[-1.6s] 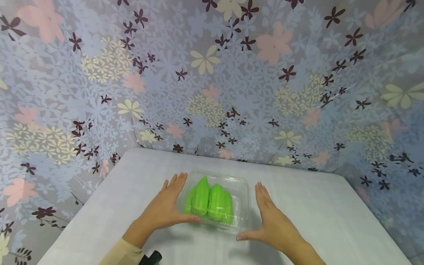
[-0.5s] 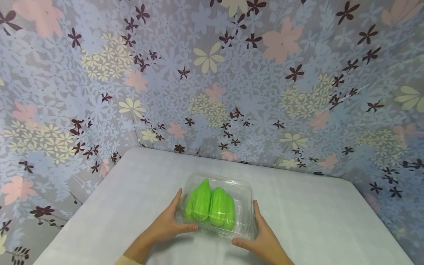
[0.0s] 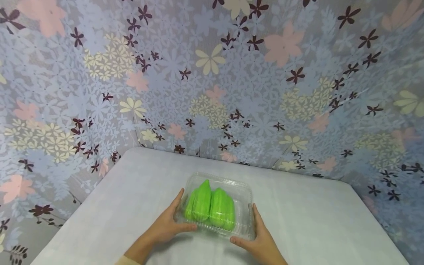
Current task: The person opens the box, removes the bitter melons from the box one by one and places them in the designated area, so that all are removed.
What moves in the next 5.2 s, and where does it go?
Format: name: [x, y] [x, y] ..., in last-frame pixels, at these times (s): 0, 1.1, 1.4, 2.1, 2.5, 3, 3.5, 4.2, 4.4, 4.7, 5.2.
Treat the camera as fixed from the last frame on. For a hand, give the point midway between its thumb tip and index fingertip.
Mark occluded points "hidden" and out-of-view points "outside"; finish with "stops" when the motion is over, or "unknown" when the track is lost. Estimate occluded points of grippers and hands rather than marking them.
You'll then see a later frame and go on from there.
left hand: [195, 205] [197, 204] [196, 203] [196, 196] [197, 193] unknown
right hand: [247, 216] [248, 216] [248, 216] [247, 214] [248, 214] [247, 214] [251, 214] [250, 190] [246, 189] [240, 193] [230, 197]

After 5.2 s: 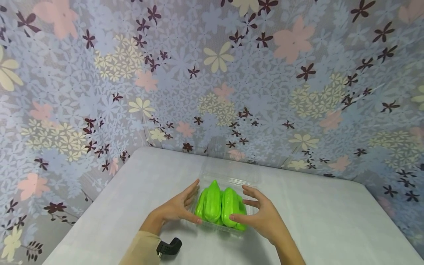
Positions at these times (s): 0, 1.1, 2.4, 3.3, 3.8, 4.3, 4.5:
green bitter melon: [230, 207] [230, 206] [228, 205] [235, 199] [250, 196] [267, 195] [275, 195]
right hand: [240, 198] [235, 201] [230, 202] [241, 197] [256, 192] [272, 191] [281, 192]

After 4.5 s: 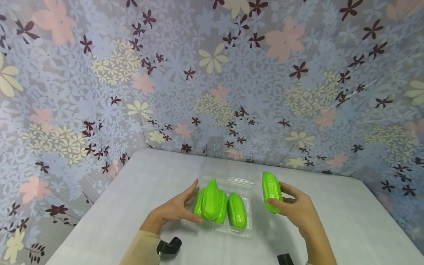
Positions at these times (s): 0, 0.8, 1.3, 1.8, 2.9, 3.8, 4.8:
green bitter melon: [272, 192] [301, 197] [309, 201] [316, 209] [321, 217] [325, 219] [325, 219]
right hand: [277, 189] [308, 192] [316, 198] [324, 206] [328, 213] [331, 204] [307, 192]

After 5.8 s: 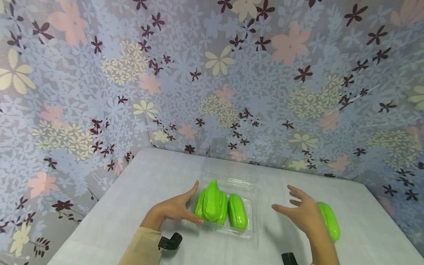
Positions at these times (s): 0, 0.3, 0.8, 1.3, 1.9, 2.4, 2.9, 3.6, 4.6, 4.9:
green bitter melon: [238, 212] [238, 212] [238, 212] [238, 212] [238, 212] [238, 212] [236, 211] [235, 210] [239, 202] [241, 198]
right hand: [285, 194] [277, 194] [268, 195] [259, 195] [246, 200] [241, 204] [239, 208] [239, 208] [243, 199] [245, 195]

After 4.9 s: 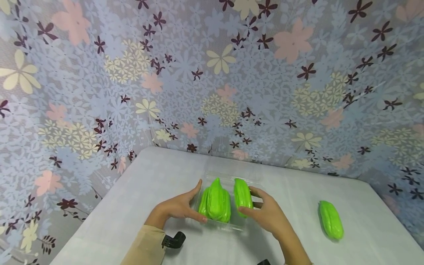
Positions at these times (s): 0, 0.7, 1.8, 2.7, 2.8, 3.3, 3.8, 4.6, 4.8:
green bitter melon: [243, 197] [256, 192] [283, 193] [301, 200] [301, 201] [307, 207] [312, 210] [310, 214] [307, 214]
right hand: [247, 194] [262, 190] [288, 191] [305, 197] [307, 198] [311, 204] [317, 207] [315, 210] [314, 211]

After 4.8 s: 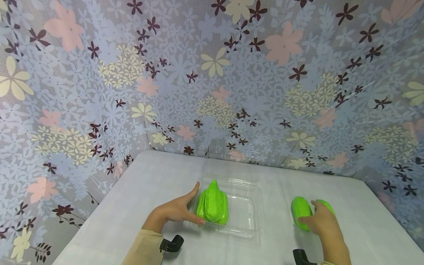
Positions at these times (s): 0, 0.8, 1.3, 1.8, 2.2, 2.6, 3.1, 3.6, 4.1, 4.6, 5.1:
right hand: [310, 210] [309, 190] [299, 188] [288, 187] [278, 187] [266, 188] [253, 190] [244, 192] [234, 198] [226, 200] [223, 201]

